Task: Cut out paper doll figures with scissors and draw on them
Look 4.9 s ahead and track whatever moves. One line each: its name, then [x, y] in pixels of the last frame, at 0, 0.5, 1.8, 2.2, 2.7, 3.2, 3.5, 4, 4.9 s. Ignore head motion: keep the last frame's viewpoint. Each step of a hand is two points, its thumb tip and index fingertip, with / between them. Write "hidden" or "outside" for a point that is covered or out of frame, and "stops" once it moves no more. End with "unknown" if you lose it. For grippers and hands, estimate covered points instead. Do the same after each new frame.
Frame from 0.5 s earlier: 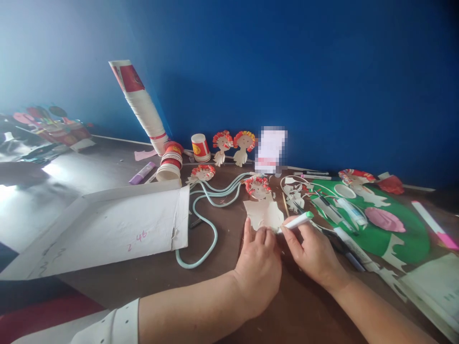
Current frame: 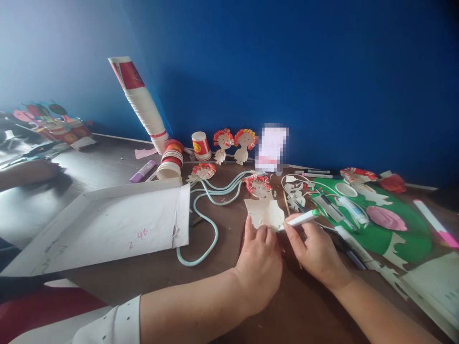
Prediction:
left hand: [278, 251]/[276, 241] [278, 253]/[276, 243] [278, 254]/[276, 243] [275, 252]/[276, 242] [271, 249]/[270, 244] [272, 252]/[270, 246] [271, 249]/[270, 241] [268, 249]/[269, 242] [263, 233]/[273, 222]

